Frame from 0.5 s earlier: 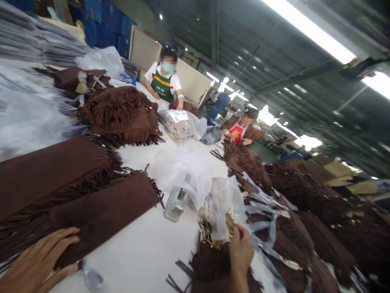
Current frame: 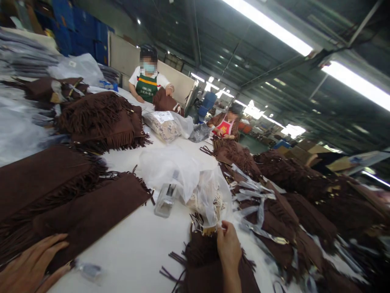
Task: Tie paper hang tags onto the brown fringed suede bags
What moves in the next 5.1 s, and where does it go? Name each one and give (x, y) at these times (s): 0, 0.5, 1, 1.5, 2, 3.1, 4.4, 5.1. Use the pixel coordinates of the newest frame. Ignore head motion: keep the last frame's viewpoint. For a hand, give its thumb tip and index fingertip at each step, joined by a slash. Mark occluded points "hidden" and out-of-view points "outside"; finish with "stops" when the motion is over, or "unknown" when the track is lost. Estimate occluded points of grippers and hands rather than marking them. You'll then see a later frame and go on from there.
brown paper hang tag with string: (211, 230) (201, 243) (140, 281) (127, 287) outside outside outside hidden
right hand: (220, 224)/(223, 221) (209, 253)/(208, 248) (141, 292)/(146, 281) (138, 281)/(147, 273) outside outside outside outside

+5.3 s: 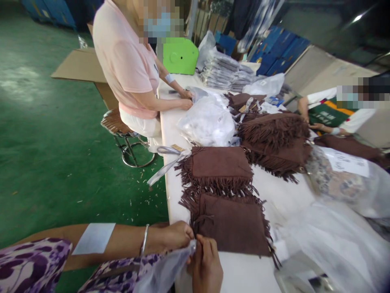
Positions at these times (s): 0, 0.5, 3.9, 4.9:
left hand: (197, 249)/(194, 248) (193, 227)/(191, 230) (193, 206)/(191, 206) (182, 209)/(188, 206)
right hand: (199, 244)/(197, 238) (203, 265)/(199, 254) (183, 247)/(186, 237) (171, 229)/(180, 212)

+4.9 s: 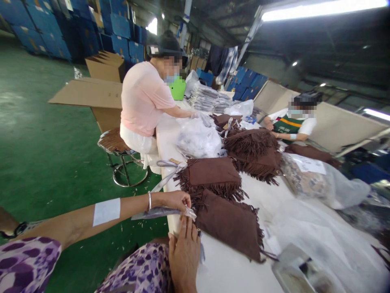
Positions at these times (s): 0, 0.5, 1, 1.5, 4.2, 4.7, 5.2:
brown fringed suede bag: (229, 224) (229, 224) (229, 224) (229, 224) hidden (211, 167) (211, 167)
brown paper hang tag with string: hidden hidden (199, 229) (198, 215) hidden hidden hidden
left hand: (185, 212)/(190, 209) (184, 213)/(188, 209) (188, 216)/(186, 216) (194, 205)/(199, 205) unknown
right hand: (176, 234)/(183, 216) (179, 241)/(178, 232) (204, 229)/(204, 222) (204, 214)/(202, 210) unknown

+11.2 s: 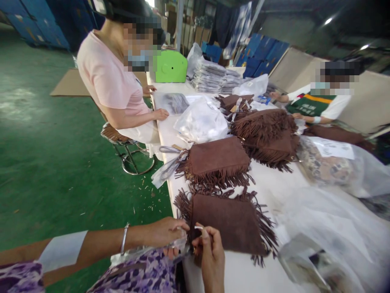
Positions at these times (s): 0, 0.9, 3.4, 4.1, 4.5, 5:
brown paper hang tag with string: (198, 248) (196, 252) hidden hidden (216, 272) (210, 270)
left hand: (188, 234)/(189, 235) (178, 214)/(175, 217) unknown
right hand: (205, 232)/(201, 230) (205, 237)/(199, 238) unknown

